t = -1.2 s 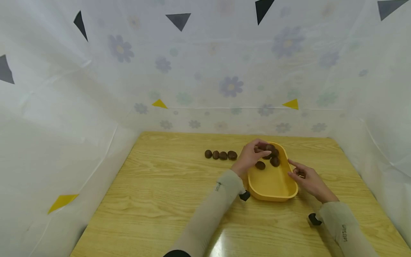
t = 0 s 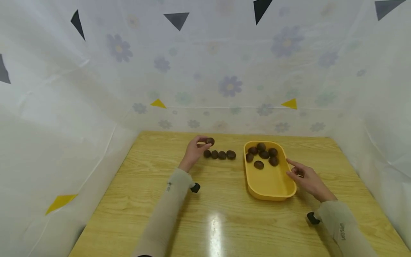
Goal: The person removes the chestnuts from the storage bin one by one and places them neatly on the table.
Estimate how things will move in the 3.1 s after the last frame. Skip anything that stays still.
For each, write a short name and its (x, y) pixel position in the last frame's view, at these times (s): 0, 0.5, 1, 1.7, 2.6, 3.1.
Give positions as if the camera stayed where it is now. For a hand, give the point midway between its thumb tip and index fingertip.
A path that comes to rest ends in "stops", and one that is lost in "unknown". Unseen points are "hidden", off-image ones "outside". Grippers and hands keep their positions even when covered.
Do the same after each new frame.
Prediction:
brown chestnut: (210, 141) (198, 146) (198, 151) stops
left hand: (212, 142) (201, 146) (199, 150) (201, 151) (203, 142) (239, 147)

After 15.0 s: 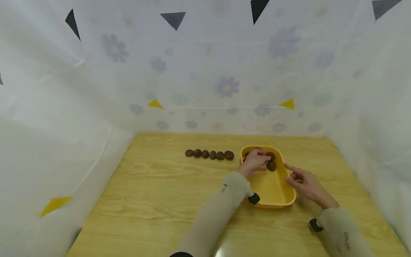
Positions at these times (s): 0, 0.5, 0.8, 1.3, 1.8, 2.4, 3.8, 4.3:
brown chestnut: (271, 166) (271, 166) (271, 166) (271, 166) (274, 169) (274, 169) (278, 159) (265, 150)
left hand: (271, 155) (273, 157) (274, 158) (276, 161) (278, 167) (278, 168) (281, 157) (270, 150)

